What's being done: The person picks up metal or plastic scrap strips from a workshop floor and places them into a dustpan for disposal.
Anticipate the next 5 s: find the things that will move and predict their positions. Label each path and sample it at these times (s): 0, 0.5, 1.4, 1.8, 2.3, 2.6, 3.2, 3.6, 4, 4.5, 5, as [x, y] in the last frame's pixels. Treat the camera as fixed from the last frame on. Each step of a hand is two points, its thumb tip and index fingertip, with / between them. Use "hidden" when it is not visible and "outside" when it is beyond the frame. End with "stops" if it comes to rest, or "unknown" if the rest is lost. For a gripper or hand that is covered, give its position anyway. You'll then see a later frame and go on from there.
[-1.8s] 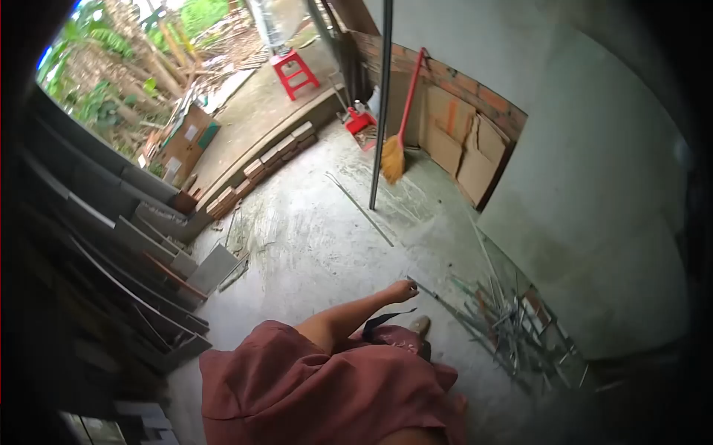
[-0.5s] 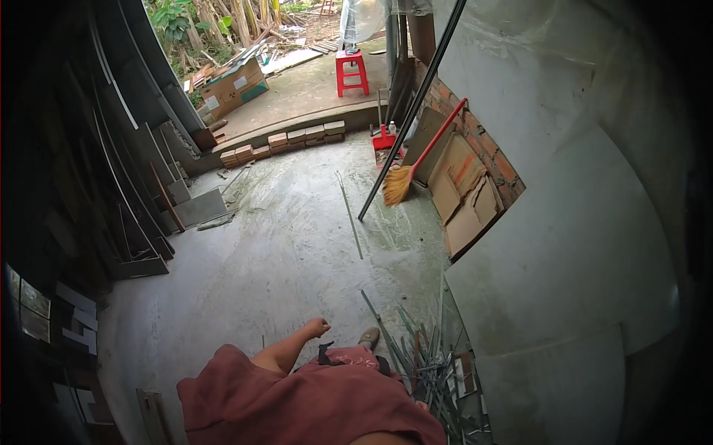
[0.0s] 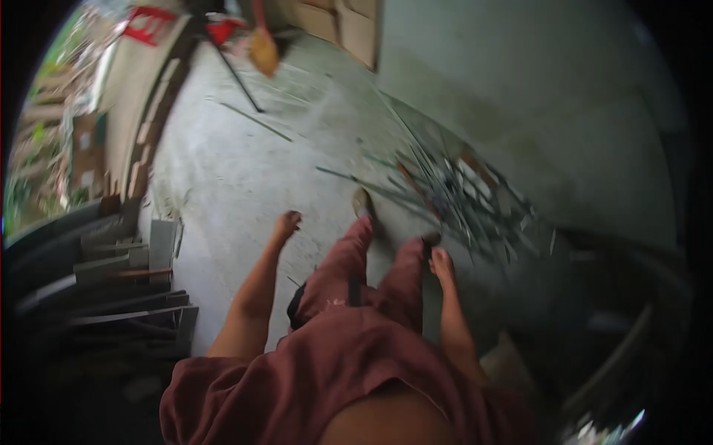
bundle of long green and grey scrap strips: [462, 202] [462, 202] [462, 202] [443, 186] [432, 195] [427, 200] [427, 201] [421, 210] [420, 203] [413, 212] [403, 213]
left hand: [299, 213]/[299, 215] [401, 223]/[397, 224] [416, 206]/[415, 218] [420, 194]/[420, 205] [411, 202]/[415, 213] [401, 210]/[410, 220] [412, 204]/[414, 217] [409, 212]/[416, 214] [407, 210]/[416, 215] [405, 214]/[412, 216] [397, 217]/[405, 216]
right hand: [433, 249]/[432, 249] [448, 252]/[449, 251] [456, 175]/[464, 172] [446, 180]/[452, 182] [434, 193]/[439, 194] [435, 196]/[441, 195] [437, 197]/[439, 198] [424, 210]/[426, 209] [433, 198]/[437, 200] [419, 209]/[418, 216] [412, 209]/[411, 217]

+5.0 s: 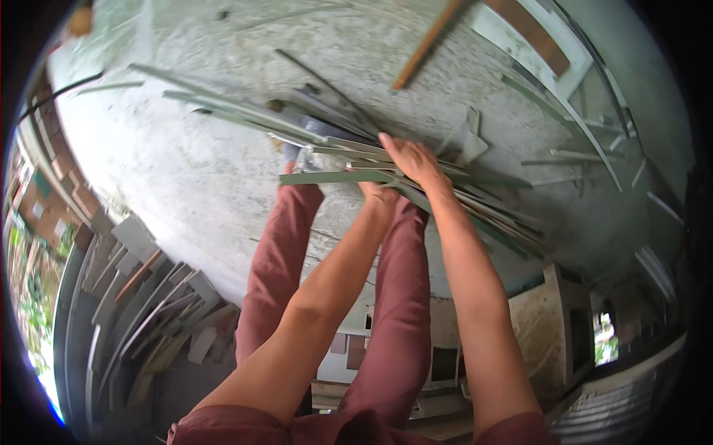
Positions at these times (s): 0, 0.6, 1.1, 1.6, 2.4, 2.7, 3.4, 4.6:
bundle of long green and grey scrap strips: [362, 154] [340, 263] [144, 417] [87, 376] hidden hidden hidden hidden
left hand: [355, 153]/[377, 144] [364, 289]/[389, 286] outside [116, 422]/[114, 420] unknown
right hand: [387, 136]/[393, 145] outside/[358, 417] unknown

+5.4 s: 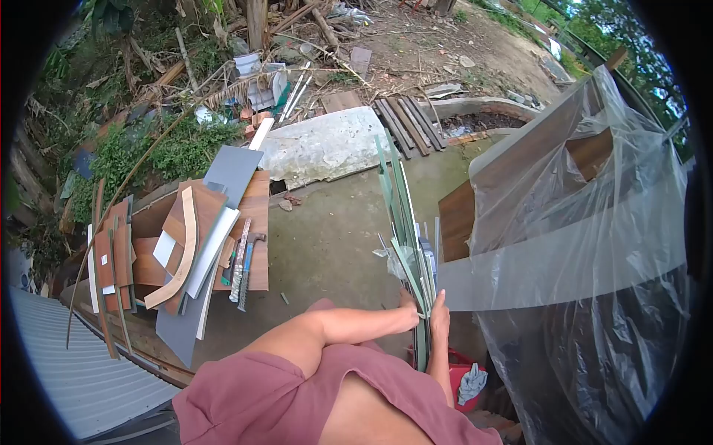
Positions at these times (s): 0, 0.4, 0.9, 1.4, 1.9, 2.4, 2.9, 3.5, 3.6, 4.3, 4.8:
bundle of long green and grey scrap strips: [414, 273] [415, 216] [398, 143] [351, 114] [338, 94] [318, 81] [308, 75] [301, 59] [299, 58] [305, 60] [305, 60]
left hand: [407, 288]/[422, 290] [402, 187]/[417, 192] [374, 100]/[383, 98] [344, 60]/[348, 62] [341, 26]/[342, 29] [319, 15]/[322, 17] [302, 21]/[308, 19] [297, 13]/[300, 18] [292, 21]/[296, 24] [314, 37]/[316, 42] [346, 65]/[350, 67]
right hand: [444, 291]/[435, 305] [431, 175]/[428, 196] [393, 78]/[393, 98] [354, 44]/[357, 59] [338, 19]/[344, 30] [317, 11]/[322, 19] [308, 7]/[314, 15] [300, 4]/[302, 9] [300, 6]/[302, 9] [333, 34]/[334, 35] [304, 38]/[307, 41]

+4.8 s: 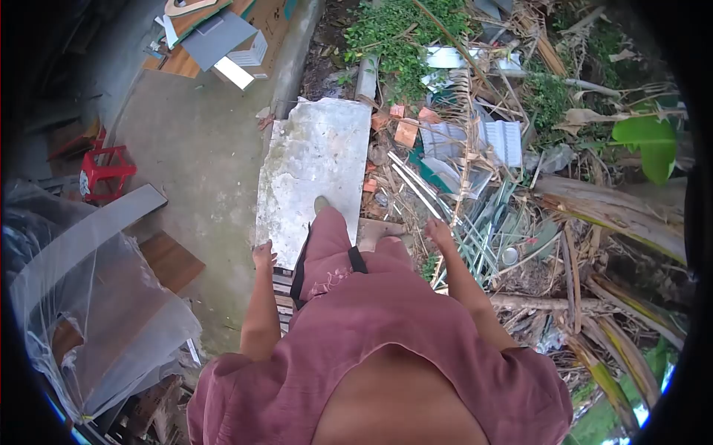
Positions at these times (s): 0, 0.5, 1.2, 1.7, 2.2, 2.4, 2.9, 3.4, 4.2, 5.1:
left hand: [270, 239]/[270, 245] [227, 224]/[228, 226] [197, 236]/[204, 241] [146, 199]/[151, 203] [110, 151]/[113, 153] [69, 114]/[73, 115] [55, 77]/[56, 78] [74, 53]/[76, 55] [93, 28]/[94, 30] [94, 39]/[95, 40]
right hand: [428, 220]/[426, 226] [375, 159]/[380, 161] [281, 116]/[288, 119] [184, 99]/[189, 101] [94, 94]/[97, 95] [77, 84]/[79, 81] [73, 50]/[75, 50] [92, 38]/[94, 37] [119, 11]/[123, 12] [130, 18]/[134, 18]

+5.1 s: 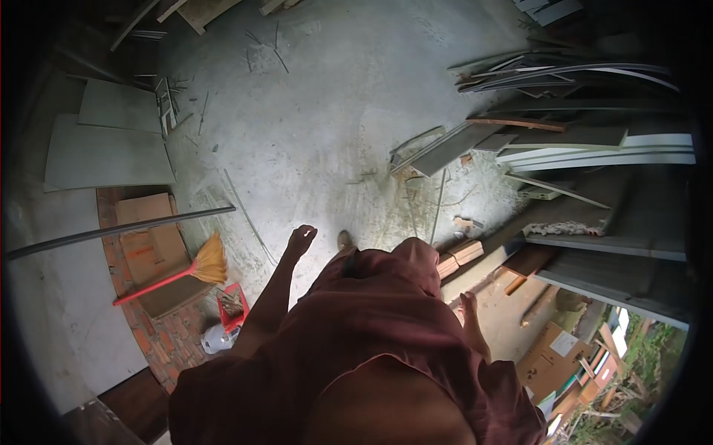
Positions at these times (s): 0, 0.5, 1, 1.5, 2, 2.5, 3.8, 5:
left hand: [315, 228]/[313, 229] [304, 147]/[303, 153] [386, 85]/[383, 90] [436, 90]/[432, 94] [437, 122]/[432, 125] [434, 122]/[430, 123] [428, 138]/[423, 133] [434, 143]/[430, 142]
right hand: [458, 292]/[462, 291] [399, 210]/[403, 213] [402, 136]/[405, 140] [415, 160]/[414, 168] [414, 149]/[417, 154] [417, 142]/[419, 145] [422, 136]/[427, 141] [443, 203]/[445, 203]

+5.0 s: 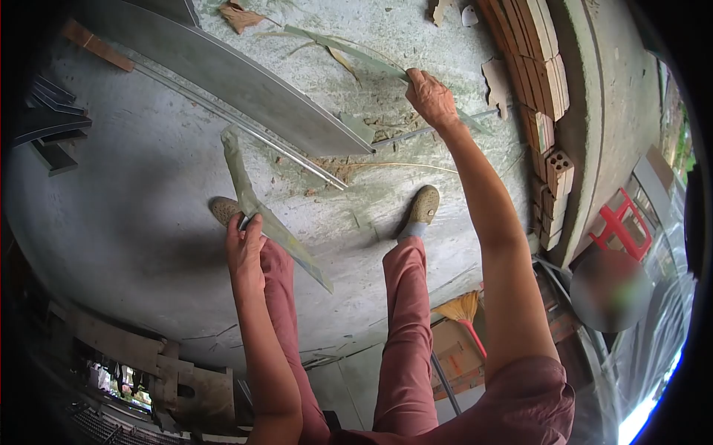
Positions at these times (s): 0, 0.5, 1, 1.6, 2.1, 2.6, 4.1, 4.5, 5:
crumpled wide grey-green strip: [256, 209] [262, 214] [265, 219] [261, 223] [254, 217] [253, 210] [205, 268] [213, 246] [250, 225]
long narrow green strip: [396, 72] [412, 127] [407, 123] [410, 152] [417, 171] [497, 97] [218, 236] [265, 248] [307, 240]
thin grey strip: [429, 128] [433, 130] [400, 107] [400, 133] [424, 177] [492, 124] [172, 262] [218, 267] [269, 245]
torn brown cardboard scrap: [497, 86] [497, 86] [497, 86] [497, 86] [497, 86] hidden [216, 165] [207, 208] [234, 230]
small dark flat offcut: hidden hidden hidden hidden hidden [432, 122] [432, 122] [430, 120] [478, 52]
left hand: [256, 215]/[250, 209] [266, 219]/[258, 210] [267, 224]/[258, 213] [260, 227]/[252, 217] [258, 227]/[249, 214] [261, 219]/[249, 210] [148, 221]/[161, 205] [192, 234]/[199, 221] [249, 218]/[246, 207]
right hand: [415, 87]/[414, 81] [425, 135]/[422, 127] [404, 139]/[412, 126] [413, 163]/[420, 153] [420, 165]/[421, 161] [495, 99]/[505, 96] [223, 216]/[213, 173] [425, 127]/[449, 129] [466, 51]/[480, 51]

